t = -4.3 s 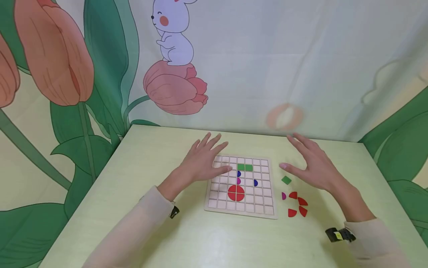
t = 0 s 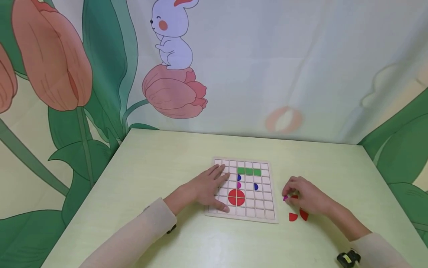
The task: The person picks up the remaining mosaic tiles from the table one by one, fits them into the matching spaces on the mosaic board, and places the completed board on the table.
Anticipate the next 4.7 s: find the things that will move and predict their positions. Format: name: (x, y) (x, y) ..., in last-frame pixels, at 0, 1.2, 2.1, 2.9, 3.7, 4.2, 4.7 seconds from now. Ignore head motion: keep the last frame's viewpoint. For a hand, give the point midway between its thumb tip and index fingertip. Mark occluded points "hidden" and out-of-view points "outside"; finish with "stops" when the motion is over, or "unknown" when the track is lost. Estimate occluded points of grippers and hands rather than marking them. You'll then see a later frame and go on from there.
magenta semicircle tile: (286, 198) (287, 195) (284, 192) (285, 191) (284, 191) (283, 189) (282, 188)
right hand: (278, 194) (282, 192) (277, 189) (278, 188) (278, 188) (280, 187) (275, 185)

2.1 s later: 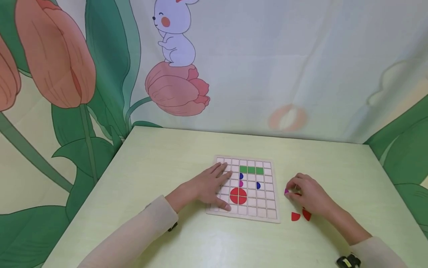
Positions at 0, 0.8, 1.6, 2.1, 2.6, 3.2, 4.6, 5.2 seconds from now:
magenta semicircle tile: (287, 191) (288, 190) (287, 190) (287, 189) (285, 187) (285, 187) (260, 177) (259, 178)
right hand: (280, 188) (280, 187) (281, 188) (283, 186) (278, 184) (278, 184) (257, 173) (255, 171)

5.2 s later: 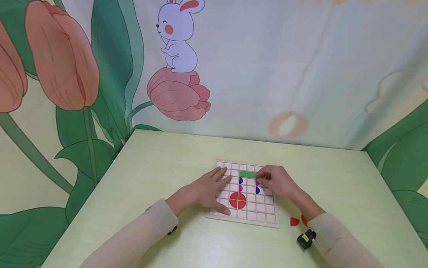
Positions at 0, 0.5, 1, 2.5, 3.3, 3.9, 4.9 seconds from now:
red quarter-circle tile: hidden hidden (296, 202) (296, 200) (296, 198) (259, 191) (252, 198)
right hand: (254, 176) (255, 178) (271, 180) (289, 199) (287, 195) (255, 187) (250, 192)

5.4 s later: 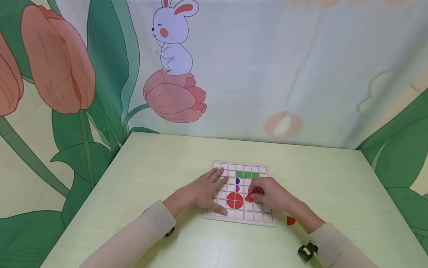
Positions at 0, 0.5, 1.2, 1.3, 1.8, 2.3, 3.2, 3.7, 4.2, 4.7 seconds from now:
red quarter-circle tile: (291, 220) (291, 220) (291, 220) (291, 220) (291, 220) (290, 219) (280, 221) (280, 220) (282, 216) (284, 216)
right hand: (246, 192) (246, 193) (258, 189) (263, 189) (281, 204) (282, 214) (278, 212) stops

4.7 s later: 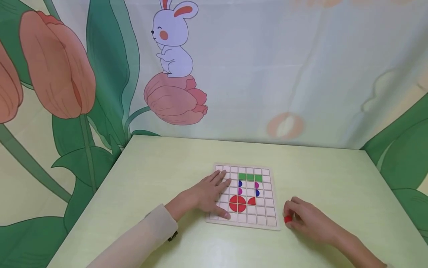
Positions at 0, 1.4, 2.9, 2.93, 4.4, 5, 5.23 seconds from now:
red quarter-circle tile: (288, 219) (261, 192) (260, 202) stops
right hand: (280, 215) (256, 187) (270, 189) (272, 189) (293, 203) (291, 203) (287, 201)

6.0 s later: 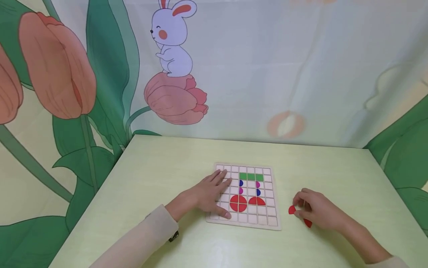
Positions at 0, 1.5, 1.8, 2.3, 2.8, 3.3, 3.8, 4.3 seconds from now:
red quarter-circle tile: (292, 210) (293, 207) (287, 201) (267, 198) (254, 206) stops
right hand: (288, 204) (287, 203) (281, 198) (263, 193) (249, 199) stops

